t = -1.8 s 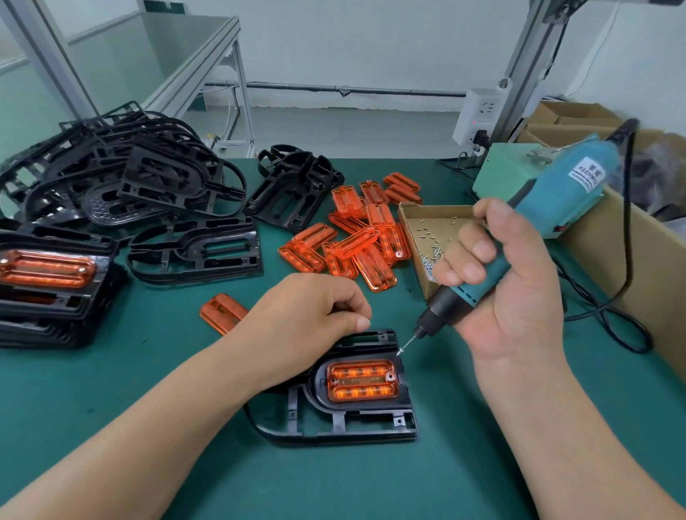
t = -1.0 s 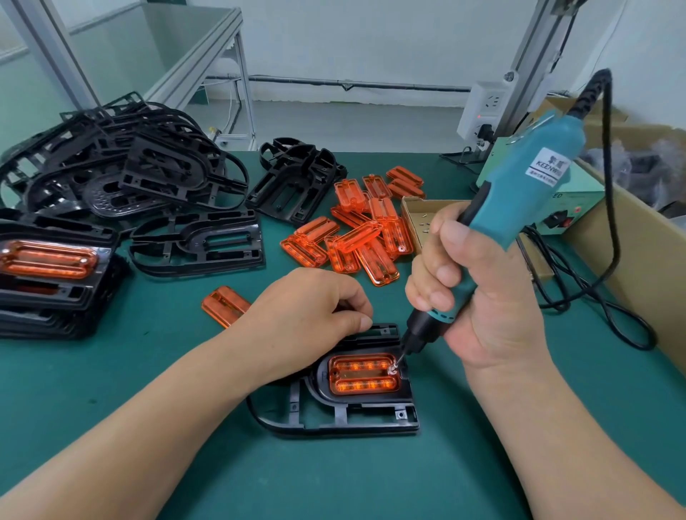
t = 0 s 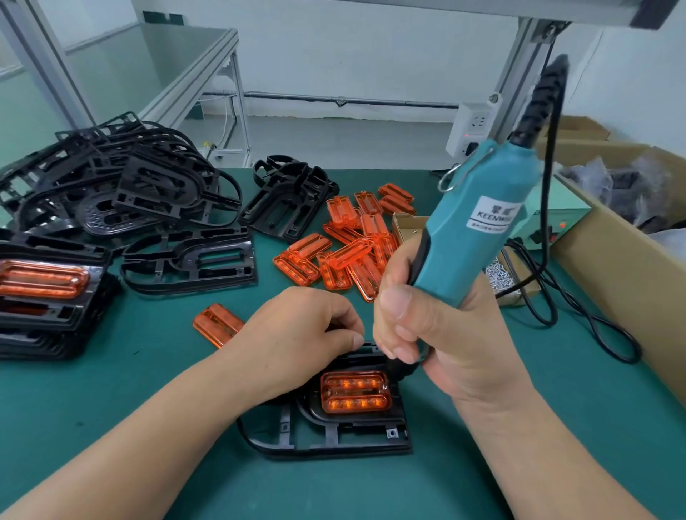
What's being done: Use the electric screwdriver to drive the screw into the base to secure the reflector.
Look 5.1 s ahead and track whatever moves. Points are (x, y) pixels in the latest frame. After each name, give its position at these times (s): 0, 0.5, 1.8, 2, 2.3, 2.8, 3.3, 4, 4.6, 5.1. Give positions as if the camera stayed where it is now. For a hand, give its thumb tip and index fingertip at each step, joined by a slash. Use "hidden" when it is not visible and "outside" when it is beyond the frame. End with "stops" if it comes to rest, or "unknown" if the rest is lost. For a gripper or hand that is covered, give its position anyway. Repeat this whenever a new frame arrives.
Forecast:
teal electric screwdriver: (466, 241) (513, 261) (537, 252) (537, 252) (531, 253) (516, 243) (498, 245) (467, 252) (448, 244) (371, 225)
black plastic base with orange reflector: (331, 403) (339, 405) (337, 388) stops
small silver screw: (385, 388) (385, 374) stops
small silver screw: hidden hidden hidden hidden (384, 321) (378, 328) (371, 349) (332, 373) (324, 378) (323, 378)
left hand: (365, 334)/(361, 337) (365, 338)/(356, 350) (373, 323)/(378, 316) (378, 330)/(385, 318) (382, 326)/(382, 308) (373, 332)/(378, 319) (372, 351)/(374, 316) (323, 334)/(343, 322) (326, 352)/(341, 332) (327, 354)/(323, 338)
right hand: (379, 294)/(394, 289) (406, 305)/(385, 277) (548, 209)/(516, 219) (546, 208)/(518, 218) (530, 209)/(511, 221) (513, 210)/(480, 218) (472, 219)/(453, 228) (425, 236)/(410, 248) (378, 263)/(364, 250) (301, 276)/(311, 281)

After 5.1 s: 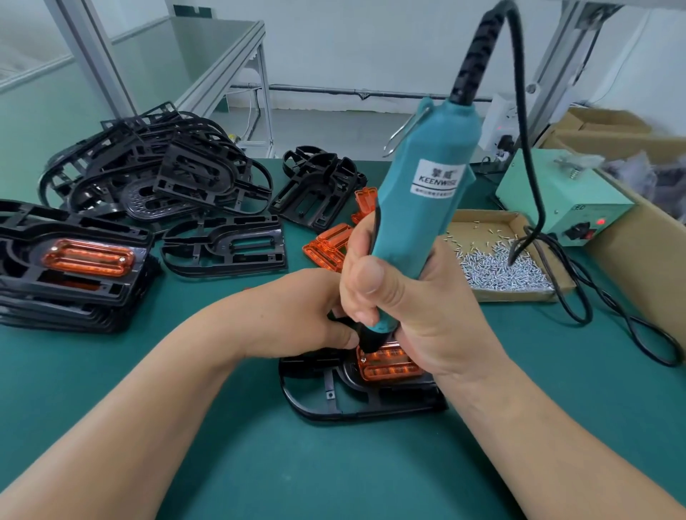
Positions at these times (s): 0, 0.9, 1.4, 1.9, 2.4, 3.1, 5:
teal electric screwdriver: (416, 209) (462, 203) (492, 201) (485, 209) (484, 211) (549, 209) (406, 266)
black plastic base with orange reflector: (364, 372) (362, 372) (363, 372) (363, 374) (363, 376) (362, 377) (356, 392)
small silver screw: (362, 358) (360, 357) (371, 348) (361, 364) (360, 368) (388, 336) hidden
left hand: (357, 339)/(354, 323) (356, 336)/(381, 331) (370, 342)/(381, 319) (370, 345)/(374, 323) (362, 350)/(379, 346) (364, 383)/(385, 315) (329, 360)/(333, 351)
right hand: (347, 257)/(352, 264) (405, 223)/(381, 220) (455, 202)/(417, 209) (440, 217)/(406, 223) (431, 225)/(401, 227) (535, 191)/(479, 196) (296, 370)/(338, 341)

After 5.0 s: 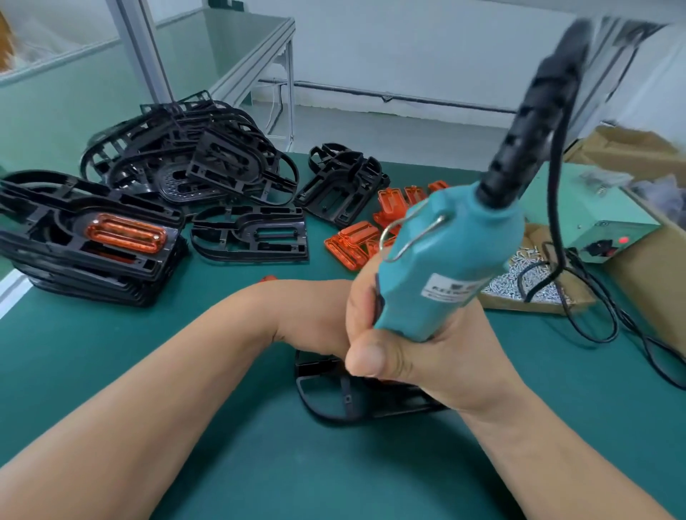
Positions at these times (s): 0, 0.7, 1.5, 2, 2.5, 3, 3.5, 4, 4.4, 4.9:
teal electric screwdriver: (439, 263) (575, 236) (581, 232) (566, 231) (561, 222) (546, 220) (612, 243) (556, 199) (549, 204) (494, 231)
black plastic base with orange reflector: (370, 384) (370, 371) (363, 352) (363, 351) (364, 351) (362, 350) (379, 301) (432, 267) (432, 278) (405, 236)
small silver screw: hidden (427, 357) (414, 326) (414, 326) (414, 327) (414, 327) (424, 273) (419, 239) (415, 209) (410, 168)
left hand: (346, 351)/(349, 343) (363, 371)/(398, 323) (372, 341)/(392, 315) (372, 342)/(395, 318) (373, 341)/(397, 319) (372, 341)/(397, 311) (383, 298)/(386, 261) (376, 243)/(402, 240) (367, 249)/(396, 248) (405, 228)/(390, 212)
right hand: (330, 350)/(365, 329) (580, 208)/(537, 209) (521, 214)/(514, 231) (501, 218)/(500, 234) (506, 217)/(478, 226) (495, 212)/(485, 213) (658, 213)/(611, 209) (530, 205)/(487, 227) (516, 230)/(475, 234) (433, 247)/(444, 220)

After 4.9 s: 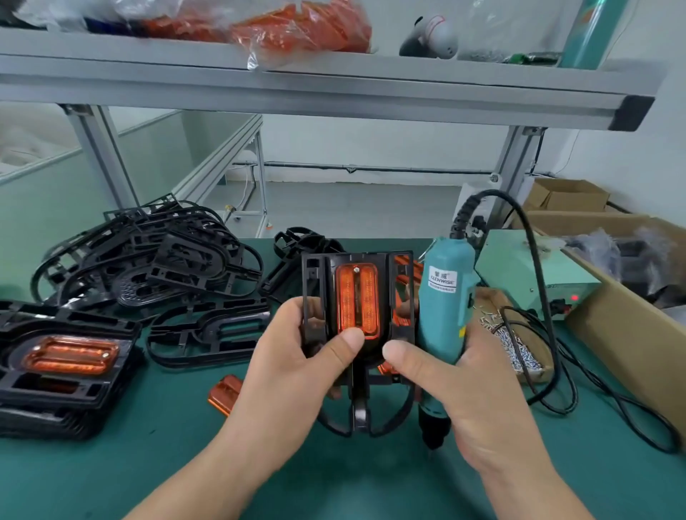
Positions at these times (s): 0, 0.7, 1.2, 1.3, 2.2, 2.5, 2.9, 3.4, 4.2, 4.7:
teal electric screwdriver: (442, 327) (435, 328) (427, 328) (427, 329) (441, 339) (556, 310) (557, 335) (511, 348) (495, 342) (465, 339)
black plastic base with orange reflector: (359, 338) (367, 360) (365, 364) (365, 365) (361, 382) (370, 421) (346, 493) (339, 484) stops
small silver screw: (356, 269) (362, 293) (359, 301) (360, 303) (364, 320) (386, 350) (406, 464) (398, 463) stops
small silver screw: hidden (367, 355) (365, 357) (365, 358) (360, 369) (354, 415) (347, 482) hidden hidden hidden
left hand: (358, 329)/(342, 313) (371, 366)/(354, 333) (368, 369)/(355, 339) (366, 370)/(358, 339) (363, 388)/(368, 363) (373, 420)/(379, 402) (366, 460)/(393, 406) (350, 469)/(381, 410) (348, 468)/(382, 429) (350, 467)/(383, 415)
right hand: (385, 350)/(395, 316) (380, 358)/(409, 322) (378, 360)/(403, 319) (377, 362)/(403, 317) (402, 337)/(413, 338) (517, 285)/(520, 290) (537, 301)/(524, 310) (480, 327)/(473, 336) (486, 321)/(446, 335) (493, 295)/(435, 295)

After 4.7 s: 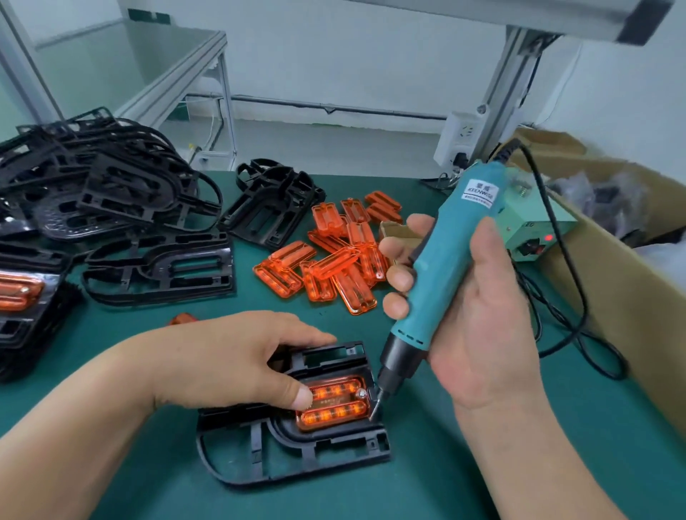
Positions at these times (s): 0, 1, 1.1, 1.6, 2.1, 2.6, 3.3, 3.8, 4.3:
teal electric screwdriver: (439, 268) (441, 270) (450, 274) (504, 255) (499, 264) (475, 287) (469, 288) (435, 248) (448, 250)
left hand: (312, 398)/(350, 348) (319, 396)/(350, 336) (319, 397)/(350, 338) (312, 398)/(351, 352) (311, 398)/(348, 359) (308, 401)/(340, 345) (309, 398)/(343, 352) (311, 398)/(343, 349) (310, 399)/(343, 365)
right hand: (475, 218)/(410, 222) (478, 221)/(411, 227) (486, 219)/(416, 234) (458, 241)/(449, 255) (443, 253)/(443, 267) (441, 259)/(435, 269) (399, 279)/(401, 297) (364, 254)/(381, 281) (366, 277)/(385, 298)

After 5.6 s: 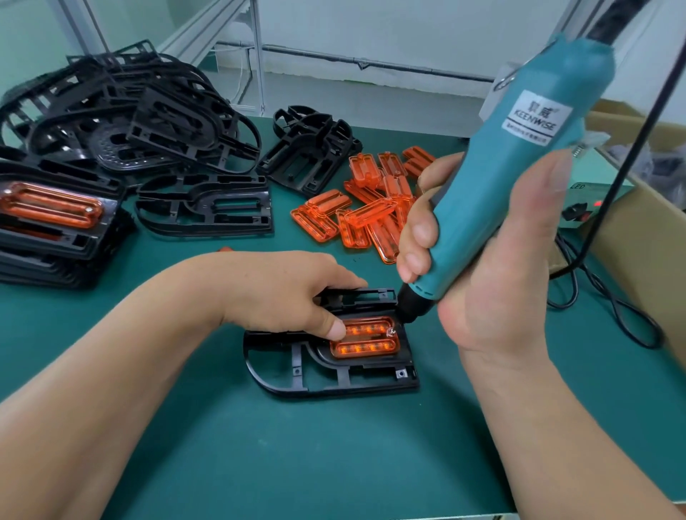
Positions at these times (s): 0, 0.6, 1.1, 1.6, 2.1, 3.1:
teal electric screwdriver: (498, 172) (508, 175) (501, 179) (498, 176) (514, 178) (474, 227)
left hand: (345, 329)/(370, 299) (347, 332)/(374, 300) (348, 328)/(379, 287) (346, 328)/(374, 284) (348, 329)/(374, 298) (340, 305)/(366, 294)
right hand: (538, 154)/(416, 189) (553, 149)/(424, 182) (557, 151)/(433, 180) (413, 197)/(432, 217) (443, 192)/(417, 195) (419, 203)/(411, 210)

